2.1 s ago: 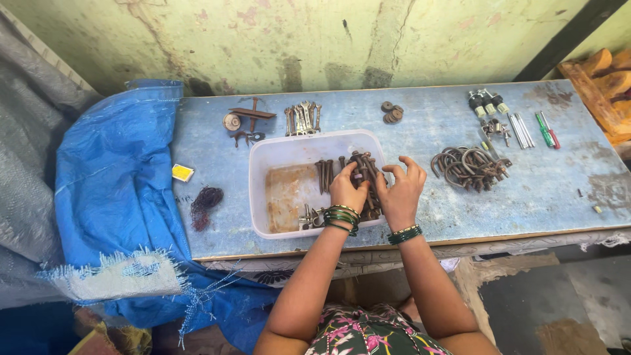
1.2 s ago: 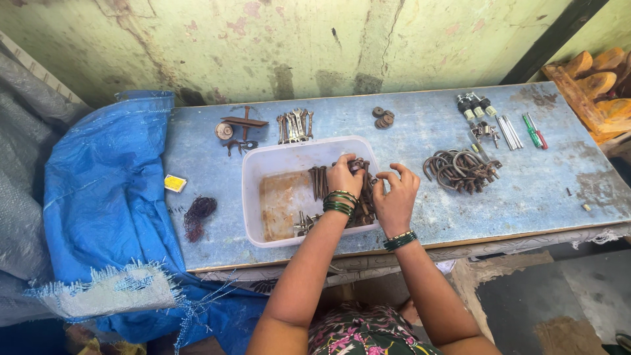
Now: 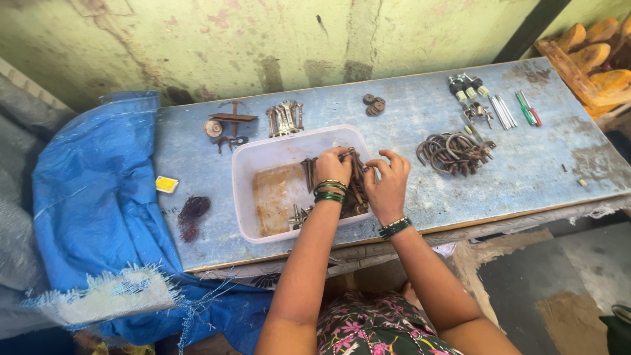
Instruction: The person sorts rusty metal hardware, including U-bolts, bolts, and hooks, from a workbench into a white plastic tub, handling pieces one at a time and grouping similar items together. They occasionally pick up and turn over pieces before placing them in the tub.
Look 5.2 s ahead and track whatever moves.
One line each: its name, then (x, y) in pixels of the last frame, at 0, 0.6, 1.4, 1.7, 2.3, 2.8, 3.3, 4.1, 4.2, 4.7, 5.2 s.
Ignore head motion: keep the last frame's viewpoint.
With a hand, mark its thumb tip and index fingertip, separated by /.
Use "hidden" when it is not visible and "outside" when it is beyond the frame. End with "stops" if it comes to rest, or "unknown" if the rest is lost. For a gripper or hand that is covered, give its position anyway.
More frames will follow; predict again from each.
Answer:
metal J-hook bolt: hidden hidden (455, 148) (460, 142) (431, 131) (303, 164) (288, 181) (282, 176) (283, 176) (290, 174) (290, 174)
left hand: (348, 156)/(344, 151) (416, 143)/(416, 133) (441, 163)/(432, 158) (448, 156)/(437, 153) (410, 147)/(398, 137) (286, 177)/(280, 167) (274, 179)/(272, 176) (277, 183)/(271, 169) (278, 176)/(271, 160) (436, 173)/(432, 148) (432, 157)/(439, 147)
right hand: (371, 171)/(368, 166) (449, 162)/(458, 148) (482, 158)/(483, 141) (492, 153)/(488, 141) (450, 167)/(447, 146) (318, 202)/(308, 182) (296, 205)/(294, 193) (295, 206)/(287, 186) (295, 200)/(286, 180) (423, 159)/(429, 140) (465, 156)/(467, 145)

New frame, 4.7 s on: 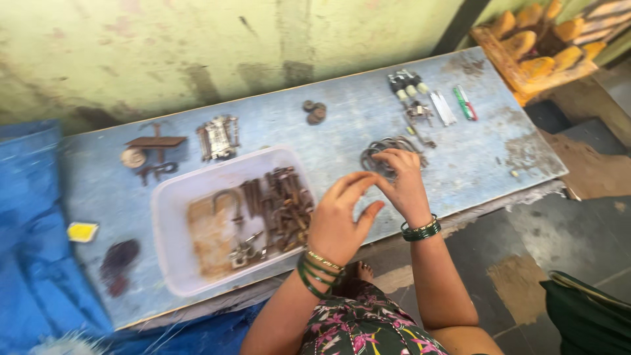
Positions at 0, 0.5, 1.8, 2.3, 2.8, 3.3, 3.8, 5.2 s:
metal J-hook bolt: hidden (395, 153) (316, 166) (231, 197) (229, 199) (230, 198) (239, 195) (239, 195)
left hand: (380, 204)/(373, 177) (383, 164)/(389, 153) (304, 184)/(282, 162) (223, 204)/(215, 191) (211, 195)/(210, 192) (209, 194)/(209, 191) (302, 174)/(290, 154) (405, 132)/(399, 119)
right hand: (371, 175)/(374, 156) (414, 162)/(414, 150) (344, 197)/(335, 182) (245, 231)/(239, 218) (237, 223)/(235, 210) (238, 226)/(233, 207) (320, 193)/(324, 178) (432, 149)/(429, 135)

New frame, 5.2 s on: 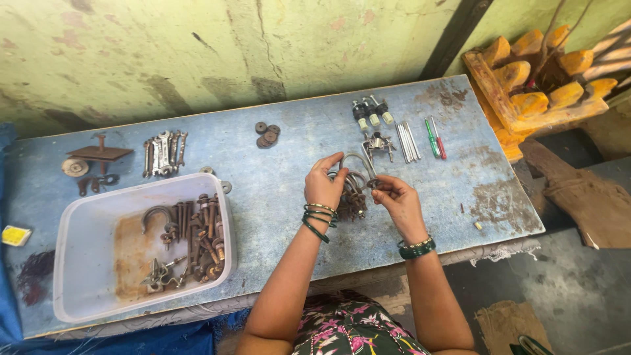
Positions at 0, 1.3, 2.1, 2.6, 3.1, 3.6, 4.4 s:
metal J-hook bolt: (364, 164) (167, 211) (158, 216) stops
left hand: (345, 171)/(341, 156) (156, 214)/(157, 202) (150, 206)/(145, 192) (292, 206)/(291, 188) (336, 195)/(324, 177) (330, 194)/(305, 173) (303, 184)/(305, 175)
right hand: (374, 193)/(377, 177) (171, 234)/(166, 219) (161, 235)/(152, 212) (322, 208)/(331, 190) (343, 201)/(350, 185) (338, 188)/(345, 174) (345, 171)/(344, 164)

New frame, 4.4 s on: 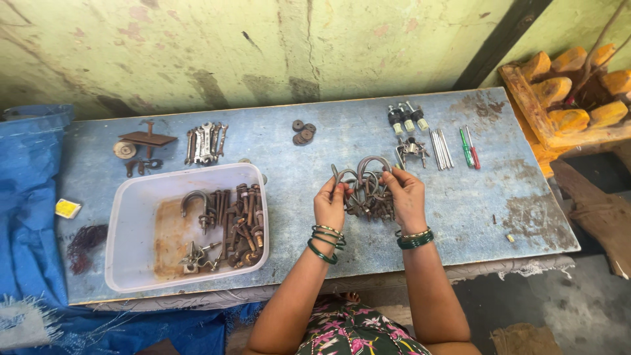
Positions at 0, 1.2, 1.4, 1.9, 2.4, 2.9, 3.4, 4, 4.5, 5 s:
rusty J-hook bolt: (349, 177) (160, 184) (162, 186) (174, 197) (198, 185) (180, 188) (179, 190) (185, 198) (190, 204) (184, 205)
bunch of J-hook bolts: (375, 172) (195, 198) (211, 192) (214, 193) (201, 190) (204, 195) (204, 201) (200, 204) (202, 205) (197, 205)
left hand: (342, 184)/(343, 175) (156, 187)/(159, 178) (168, 186)/(174, 181) (186, 195)/(190, 188) (194, 186)/(202, 180) (173, 189)/(177, 175) (171, 190)/(173, 175) (187, 194)/(191, 182) (182, 196)/(187, 183) (190, 197)/(195, 185)
right hand: (386, 173)/(384, 167) (197, 191)/(202, 194) (214, 188)/(217, 190) (216, 188)/(224, 188) (205, 174)/(205, 180) (212, 186)/(213, 184) (208, 192)/(212, 190) (195, 192)/(202, 190) (205, 192)/(212, 189) (190, 193)/(201, 189)

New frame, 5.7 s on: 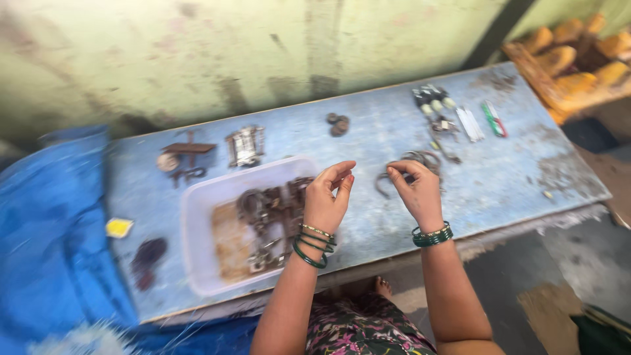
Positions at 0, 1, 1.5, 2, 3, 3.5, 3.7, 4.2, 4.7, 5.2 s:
rusty J-hook bolt: hidden (430, 164) (424, 144) (299, 179) (257, 196) hidden hidden hidden hidden hidden
rusty J-hook bolt: (384, 179) (384, 179) (384, 179) (384, 179) (384, 179) (384, 179) (384, 178) (384, 176) (388, 178) (335, 192)
left hand: (351, 177)/(352, 164) (426, 175)/(426, 167) (407, 164)/(395, 151) (285, 180)/(284, 172) (250, 192)/(252, 183) (266, 176)/(263, 165) (341, 182)/(339, 169) (382, 195)/(381, 189) (378, 194)/(374, 183) (329, 179)/(319, 161)
right hand: (389, 169)/(389, 165) (441, 170)/(436, 164) (431, 160)/(429, 150) (314, 207)/(307, 179) (257, 224)/(258, 218) (288, 186)/(289, 180) (366, 169)/(367, 164) (407, 189)/(401, 181) (405, 180)/(404, 173) (362, 183)/(354, 182)

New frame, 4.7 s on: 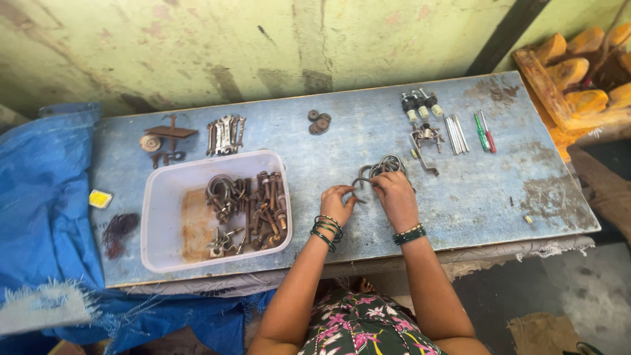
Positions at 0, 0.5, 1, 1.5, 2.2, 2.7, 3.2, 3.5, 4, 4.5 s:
rusty J-hook bolt: (362, 183) (292, 192) (219, 184) (225, 182) (224, 187) (222, 182) hidden hidden hidden hidden
left hand: (353, 198)/(351, 187) (284, 178)/(276, 159) (218, 176)/(215, 166) (223, 173)/(227, 162) (219, 179)/(219, 167) (211, 175)/(207, 168) (229, 166)/(226, 158) (328, 178)/(330, 170) (380, 190)/(376, 175) (375, 190)/(373, 184)
right hand: (374, 188)/(373, 180) (320, 186)/(315, 184) (223, 211)/(224, 205) (214, 205)/(223, 200) (223, 193)/(233, 193) (227, 193)/(237, 194) (232, 176)/(238, 176) (333, 177)/(333, 170) (397, 168)/(401, 163) (393, 166)/(396, 158)

